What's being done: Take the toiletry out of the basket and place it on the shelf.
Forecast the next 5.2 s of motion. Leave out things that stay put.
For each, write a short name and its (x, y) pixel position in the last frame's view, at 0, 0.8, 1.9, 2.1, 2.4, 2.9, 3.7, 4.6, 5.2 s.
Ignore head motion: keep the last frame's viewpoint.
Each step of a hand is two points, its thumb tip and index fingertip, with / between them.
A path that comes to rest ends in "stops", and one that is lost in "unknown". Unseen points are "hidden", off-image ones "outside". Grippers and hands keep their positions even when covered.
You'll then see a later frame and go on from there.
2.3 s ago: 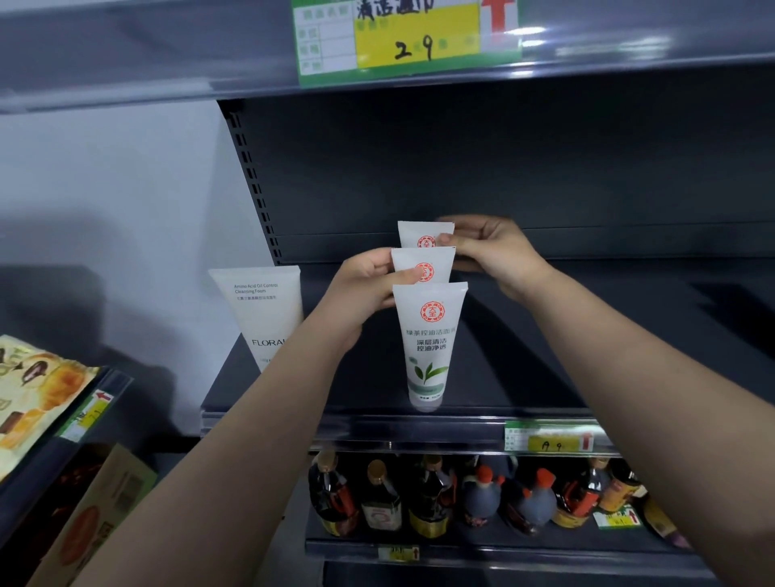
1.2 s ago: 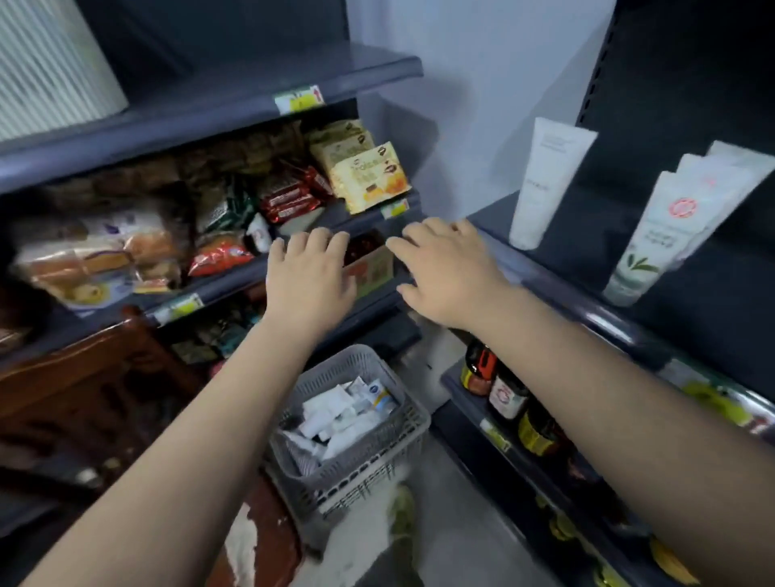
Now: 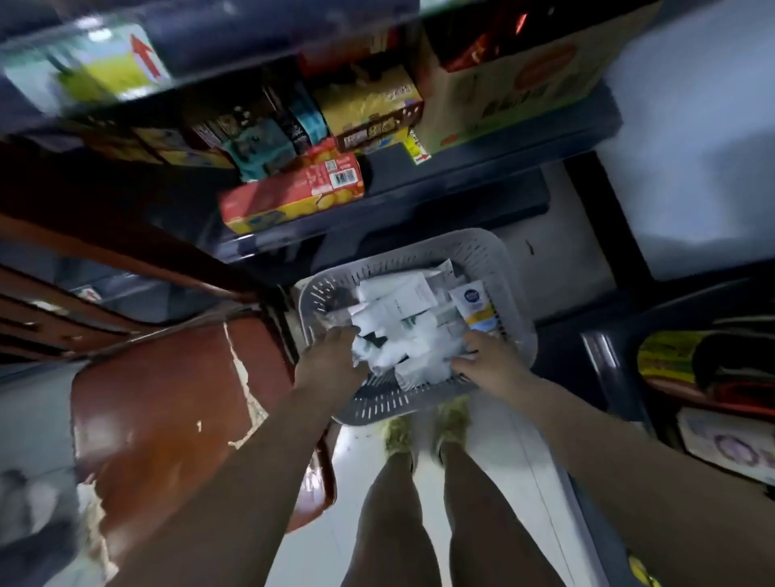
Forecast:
white FLORAL cleanser tube: (404, 301) (404, 303) (618, 82) hidden hidden hidden hidden hidden hidden
white tube with green tea leaf print: (434, 322) (423, 327) outside hidden hidden hidden hidden hidden hidden
left hand: (362, 359)/(356, 324) (387, 323)/(379, 296) (616, 163)/(656, 108) unknown
right hand: (446, 358)/(452, 354) (424, 309)/(440, 319) outside unknown

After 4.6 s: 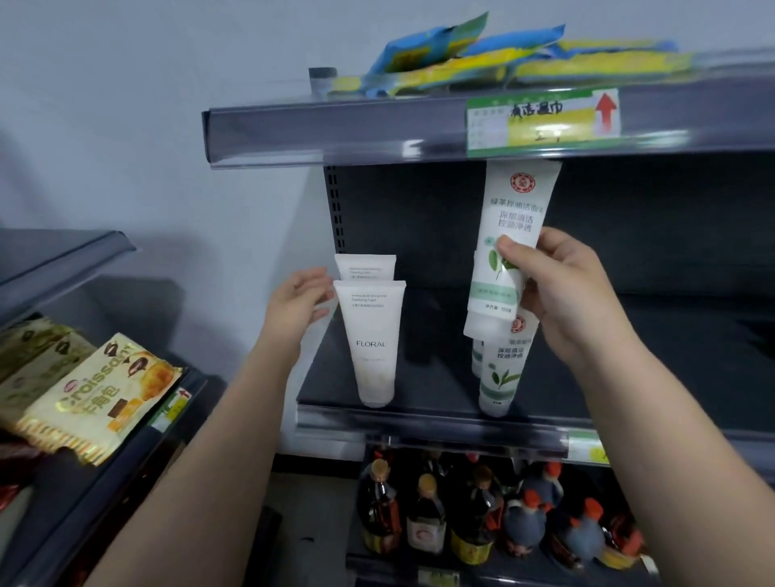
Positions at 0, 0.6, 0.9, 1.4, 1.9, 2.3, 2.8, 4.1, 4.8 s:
white tube with green tea leaf print: (509, 246) (627, 252) (593, 248) (546, 220) (496, 244) stops
left hand: (327, 286)/(331, 275) (554, 223)/(549, 208) (574, 202)/(567, 180) (537, 183)/(536, 176) (480, 230)/(478, 228) (475, 245)/(473, 244) (490, 212)/(484, 205) outside outside
right hand: (495, 240)/(488, 232) (617, 247)/(609, 237) (587, 256)/(585, 231) (544, 219)/(546, 201) (502, 240)/(501, 235) (499, 252)/(497, 251) (521, 211)/(514, 215) outside outside

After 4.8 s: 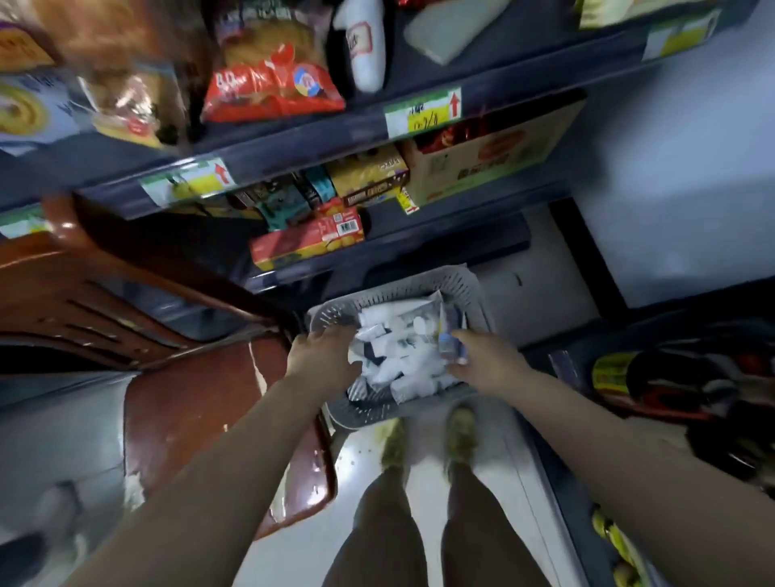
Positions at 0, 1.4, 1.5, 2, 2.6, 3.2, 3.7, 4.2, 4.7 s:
white tube with teal seaweed print: hidden (403, 355) (397, 350) (486, 259) hidden hidden hidden hidden hidden
Nivea Men face wash tube: (446, 333) (438, 338) (439, 331) (605, 283) hidden hidden hidden hidden hidden
left hand: (356, 359)/(357, 325) (402, 360)/(394, 357) (399, 359)/(395, 355) (490, 302)/(490, 265) unknown
right hand: (443, 363)/(448, 337) (428, 346)/(434, 329) (433, 335)/(434, 323) (600, 270)/(606, 252) unknown

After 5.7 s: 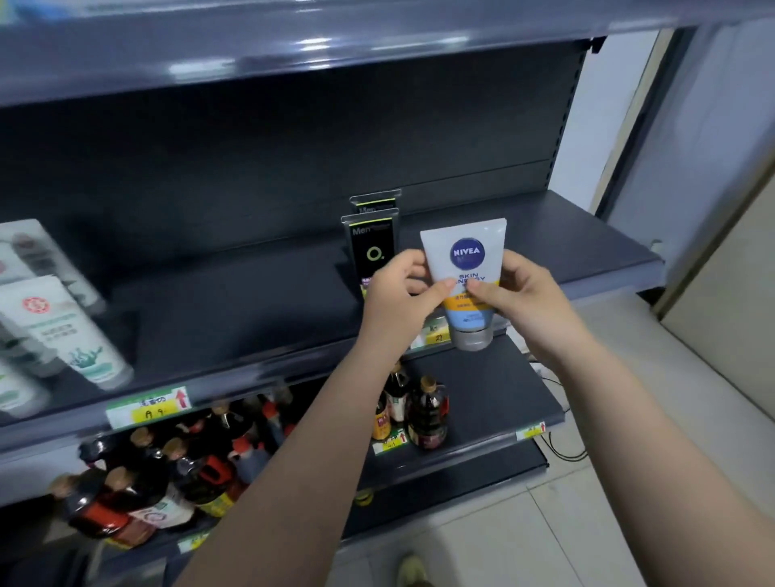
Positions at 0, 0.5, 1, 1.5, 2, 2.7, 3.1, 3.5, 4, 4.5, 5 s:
Nivea Men face wash tube: (467, 281) (479, 243) (481, 252) stops
left hand: (450, 281)/(445, 268) (469, 241)/(460, 233) (474, 252)/(465, 236) (389, 317)/(361, 294) outside unknown
right hand: (463, 286)/(458, 263) (479, 248)/(474, 228) (485, 257)/(485, 234) (434, 280)/(420, 261) (54, 510)/outside outside outside outside outside outside outside

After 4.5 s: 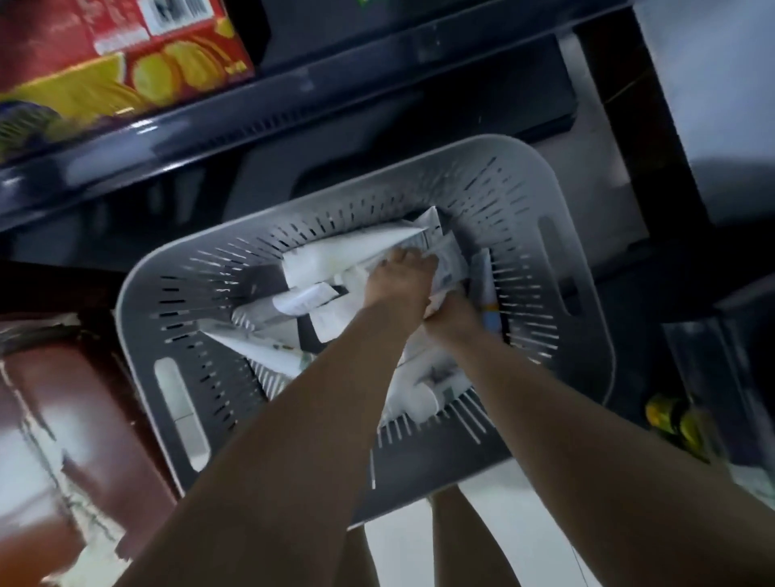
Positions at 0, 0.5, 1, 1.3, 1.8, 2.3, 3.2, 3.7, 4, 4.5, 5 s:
short white tube with blue logo: hidden (347, 321) (351, 304) (331, 299) (391, 252) hidden hidden hidden hidden hidden hidden
white FLORAL cleanser tube: (421, 339) (368, 339) (373, 340) (367, 329) (595, 372) hidden hidden hidden hidden hidden hidden
left hand: (420, 289)/(428, 250) (349, 329)/(345, 301) (352, 313)/(343, 288) (333, 308)/(330, 305) (398, 304)/(436, 290) unknown
right hand: (427, 311)/(430, 325) (389, 350)/(397, 316) (369, 328)/(401, 308) (367, 313)/(369, 306) (622, 250)/(585, 223) unknown

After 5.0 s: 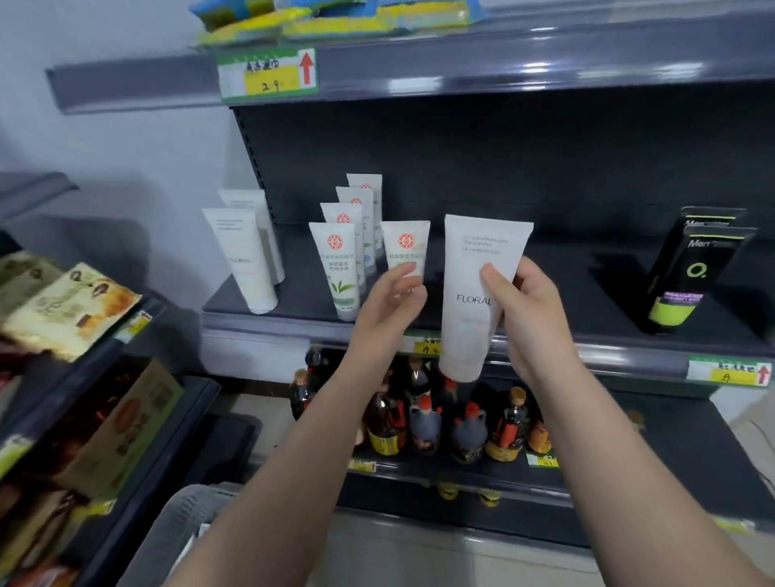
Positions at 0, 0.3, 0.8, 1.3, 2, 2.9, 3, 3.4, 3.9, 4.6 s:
white FLORAL cleanser tube: (476, 297) (309, 343) (64, 261) (102, 201) (206, 204) (215, 182) (215, 182) hidden hidden hidden
left hand: (424, 287)/(422, 264) (322, 310)/(315, 280) (148, 243)/(136, 226) (159, 189)/(147, 175) (246, 200)/(239, 189) (112, 259)/(101, 235) (75, 299)/(56, 275) (18, 540)/outside outside outside
right hand: (483, 265)/(478, 255) (337, 297)/(331, 279) (198, 238)/(206, 226) (210, 209)/(226, 183) (258, 190)/(251, 194) (98, 255)/(98, 243) (83, 296)/(82, 284) (98, 493)/(75, 474) (156, 583)/(153, 568) outside

